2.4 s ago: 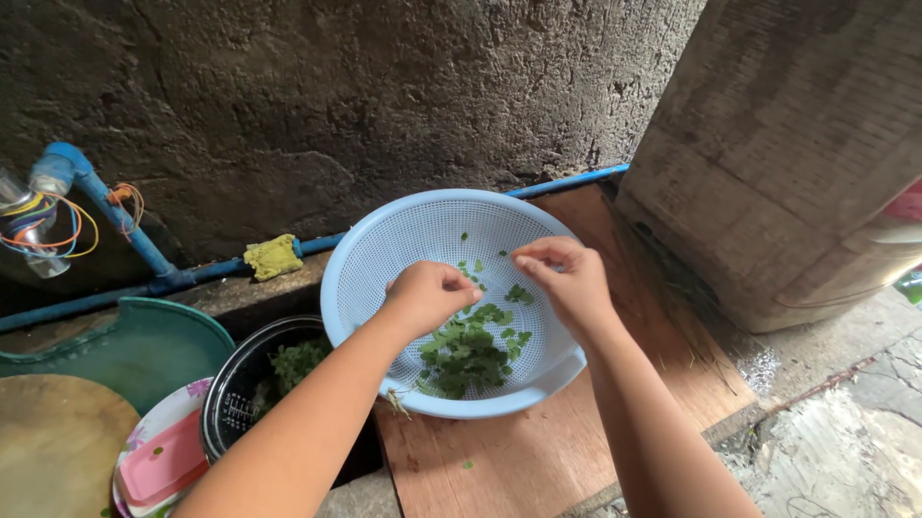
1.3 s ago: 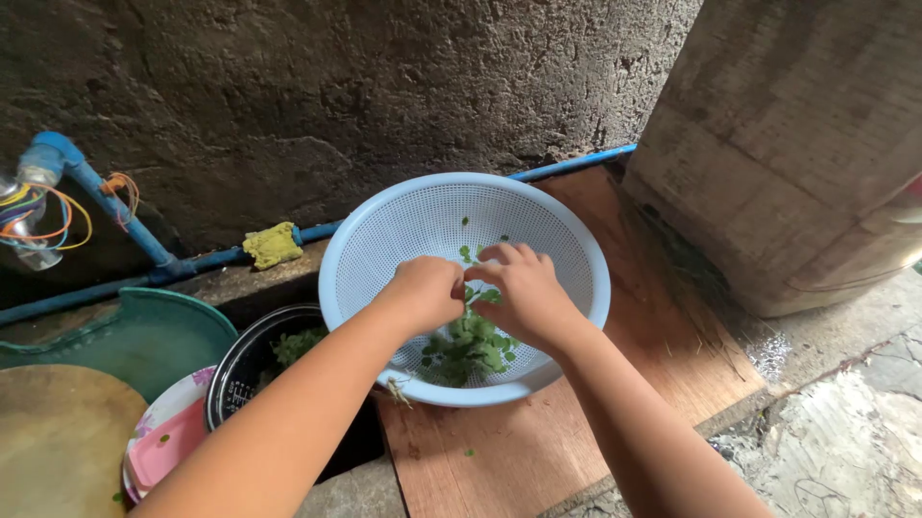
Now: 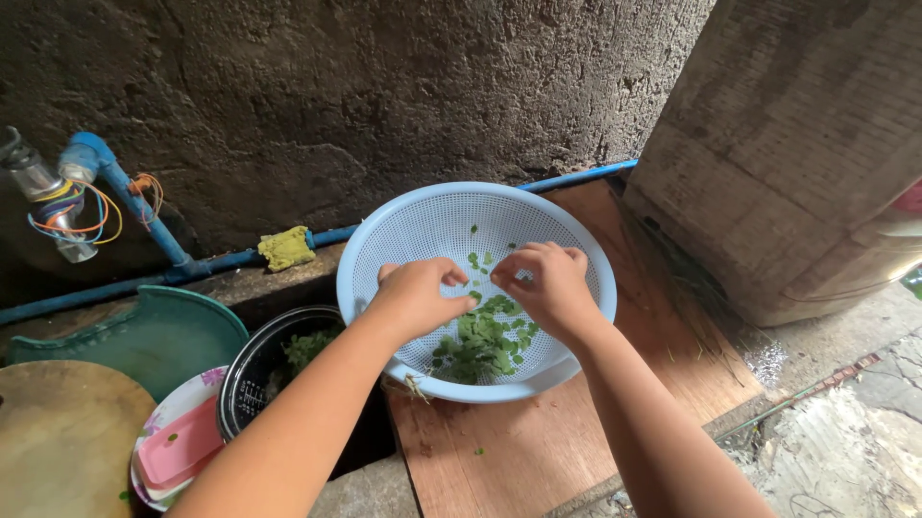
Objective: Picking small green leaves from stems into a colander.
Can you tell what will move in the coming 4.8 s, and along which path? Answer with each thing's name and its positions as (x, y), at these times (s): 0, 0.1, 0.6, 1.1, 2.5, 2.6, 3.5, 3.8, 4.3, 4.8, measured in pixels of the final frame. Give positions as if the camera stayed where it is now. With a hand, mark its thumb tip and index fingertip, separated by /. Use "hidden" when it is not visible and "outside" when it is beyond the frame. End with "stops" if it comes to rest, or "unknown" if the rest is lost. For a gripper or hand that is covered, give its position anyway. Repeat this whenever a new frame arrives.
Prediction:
thin leaf stem: (481, 276) (483, 282) (498, 294) hidden hidden hidden hidden hidden hidden hidden
green leafy sprig: hidden hidden hidden hidden hidden hidden (339, 353) (340, 297) (421, 292) (411, 244)
left hand: (470, 307)/(460, 287) (484, 295)/(476, 288) (490, 318)/(492, 284) (465, 317)/(486, 301) (404, 297)/(391, 293) (374, 291)/(377, 268) (336, 318)/(333, 317) (329, 256)/(330, 257) (418, 242)/(419, 242) (371, 200)/(374, 205)
right hand: (498, 282)/(498, 281) (500, 284)/(498, 285) (511, 299)/(512, 295) (637, 249)/(640, 234) (497, 290)/(490, 282) (488, 293)/(480, 276) (421, 307)/(413, 302) (366, 277)/(355, 273) (415, 262)/(413, 262) (450, 279)/(440, 278)

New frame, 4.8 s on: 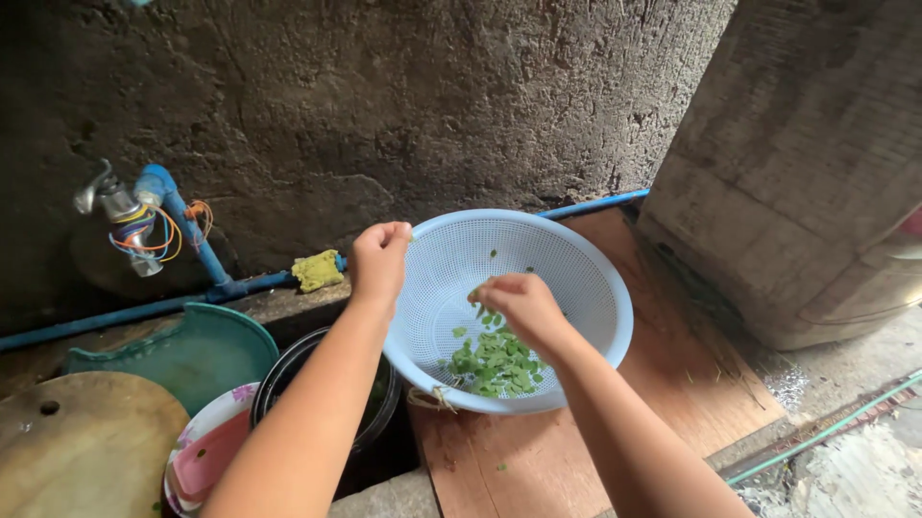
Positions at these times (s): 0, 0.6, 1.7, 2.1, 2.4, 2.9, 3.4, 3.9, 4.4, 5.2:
green leafy sprig: (444, 268) (496, 269) hidden hidden hidden hidden hidden hidden hidden hidden
large green leafy sprig: hidden hidden hidden hidden (348, 378) (355, 355) (414, 308) (455, 335) (435, 324) (467, 314)
left hand: (409, 226)/(411, 231) (490, 256)/(490, 257) (347, 317)/(347, 312) (309, 371)/(301, 372) (326, 353)/(318, 370) (335, 323)/(328, 319) (408, 256)/(408, 251) (467, 278)/(461, 282) (454, 264)/(447, 271) (453, 258)/(450, 258)
right hand: (482, 299)/(471, 298) (501, 281)/(502, 279) (450, 321)/(442, 301) (423, 347)/(408, 328) (426, 348)/(414, 328) (421, 344)/(406, 325) (418, 278)/(414, 256) (485, 287)/(475, 273) (487, 286)/(487, 281) (496, 287)/(486, 278)

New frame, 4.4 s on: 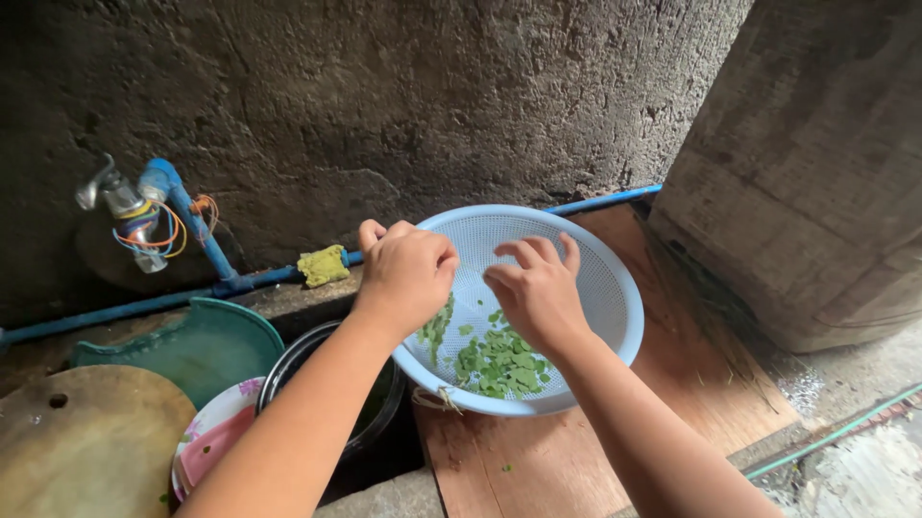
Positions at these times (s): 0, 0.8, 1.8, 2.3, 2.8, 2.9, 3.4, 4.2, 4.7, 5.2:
large green leafy sprig: (436, 322) (469, 311) (426, 280) (419, 279) (453, 295) (457, 294) (454, 283) (488, 278) hidden hidden
left hand: (456, 261)/(449, 269) (456, 254)/(452, 255) (413, 236)/(405, 247) (410, 247)/(415, 248) (448, 257)/(452, 257) (442, 255)/(447, 254) (432, 242)/(425, 249) (482, 266)/(475, 266) (430, 265)/(433, 258) (339, 351)/(332, 357)
right hand: (489, 283)/(489, 278) (499, 284)/(488, 276) (461, 285)/(460, 288) (498, 284)/(488, 257) (451, 271)/(449, 267) (455, 269)/(453, 269) (453, 275)/(451, 279) (492, 286)/(488, 269) (645, 259)/(661, 246) (448, 322)/(439, 297)

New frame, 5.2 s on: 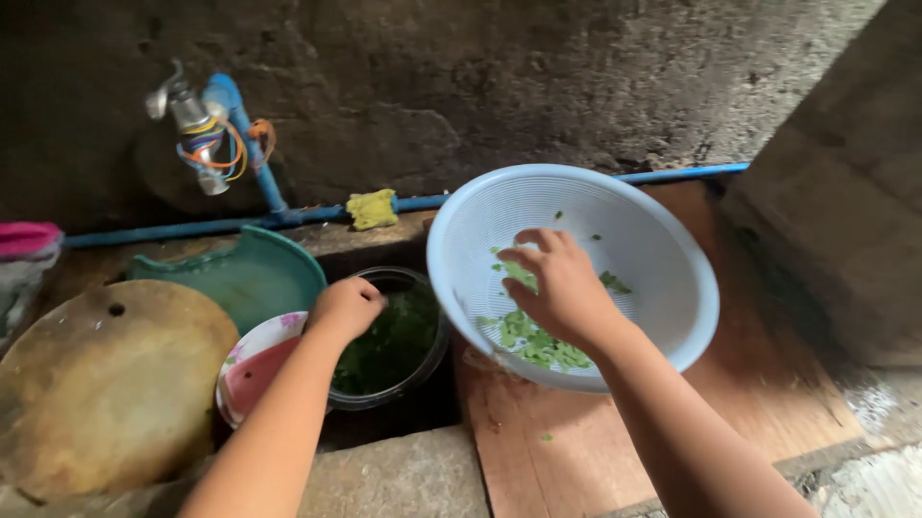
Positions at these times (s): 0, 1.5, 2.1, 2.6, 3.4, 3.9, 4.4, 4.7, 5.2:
green leafy sprig: hidden (457, 257) (518, 267) (504, 248) hidden hidden hidden hidden hidden
green leafy sprig: hidden hidden hidden hidden hidden hidden (380, 322) (367, 306) (420, 276)
left hand: (384, 294)/(375, 298) (430, 255)/(423, 247) (503, 237)/(497, 235) (493, 229)/(486, 226) (391, 260)/(394, 254) (352, 322)/(364, 311) (368, 317)/(368, 316) (360, 284)/(353, 286) (389, 229)/(386, 227)
right hand: (509, 281)/(502, 253) (469, 264)/(458, 234) (521, 258)/(518, 250) (556, 256)/(556, 231) (659, 241)/(686, 208) (512, 287)/(506, 256) (512, 302)/(503, 271) (524, 315)/(519, 288) (514, 304)/(508, 285)

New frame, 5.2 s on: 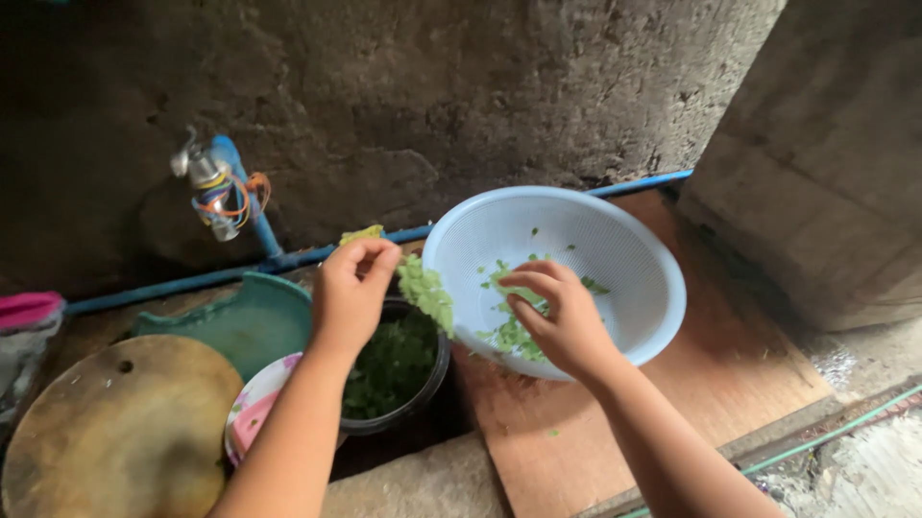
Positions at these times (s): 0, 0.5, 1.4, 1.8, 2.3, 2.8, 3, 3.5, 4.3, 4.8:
green leafy sprig: (424, 291) (527, 271) (497, 230) hidden hidden hidden hidden hidden hidden hidden
green leafy sprig: hidden hidden hidden hidden hidden hidden hidden (385, 340) (541, 271) (534, 271)
left hand: (393, 252)/(389, 251) (512, 230)/(502, 233) (466, 206)/(458, 212) (528, 214)/(517, 216) (496, 230)/(494, 223) (373, 325)/(373, 321) (350, 355)/(352, 342) (365, 327)/(357, 331) (535, 250)/(523, 249) (526, 248)/(515, 252)
right hand: (509, 302)/(502, 287) (555, 275)/(542, 264) (550, 255)/(545, 266) (575, 238)/(561, 231) (672, 229)/(668, 213) (559, 270)/(551, 251) (544, 298)/(531, 278) (549, 300)/(533, 278) (560, 261)/(547, 247) (560, 266)/(555, 262)

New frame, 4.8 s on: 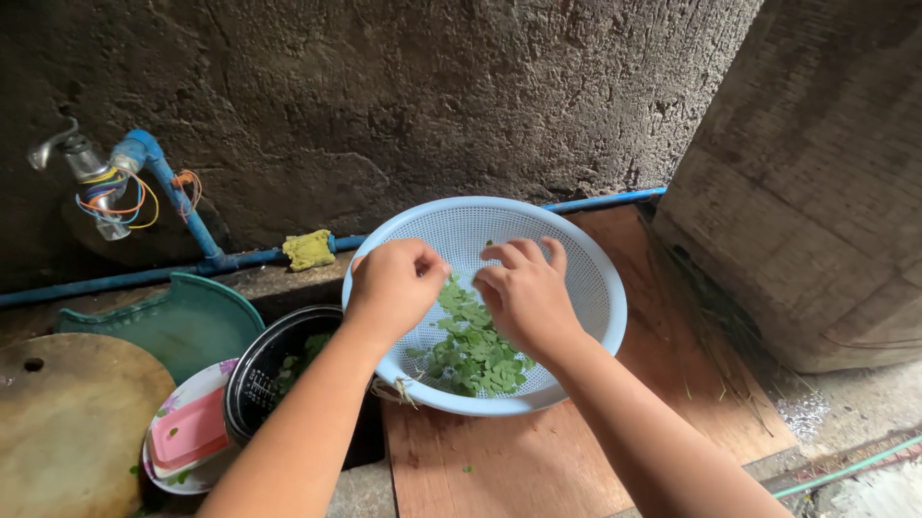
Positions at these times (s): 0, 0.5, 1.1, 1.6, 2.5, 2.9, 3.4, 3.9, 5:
green leafy sprig: hidden hidden hidden hidden (308, 306) (449, 296) (469, 303) (445, 291) (485, 278)
left hand: (445, 269)/(436, 272) (467, 284)/(454, 284) (397, 267)/(401, 258) (297, 350)/(299, 345) (287, 311)/(280, 304) (435, 294)/(433, 288) (459, 294)/(453, 292) (433, 290)/(429, 293) (474, 285)/(483, 292)
right hand: (484, 289)/(480, 285) (475, 299)/(475, 290) (645, 275)/(666, 267) (473, 294)/(473, 293) (475, 312)/(461, 302) (457, 305)/(450, 283) (478, 317)/(470, 285) (493, 305)/(489, 308) (493, 296)/(493, 295)

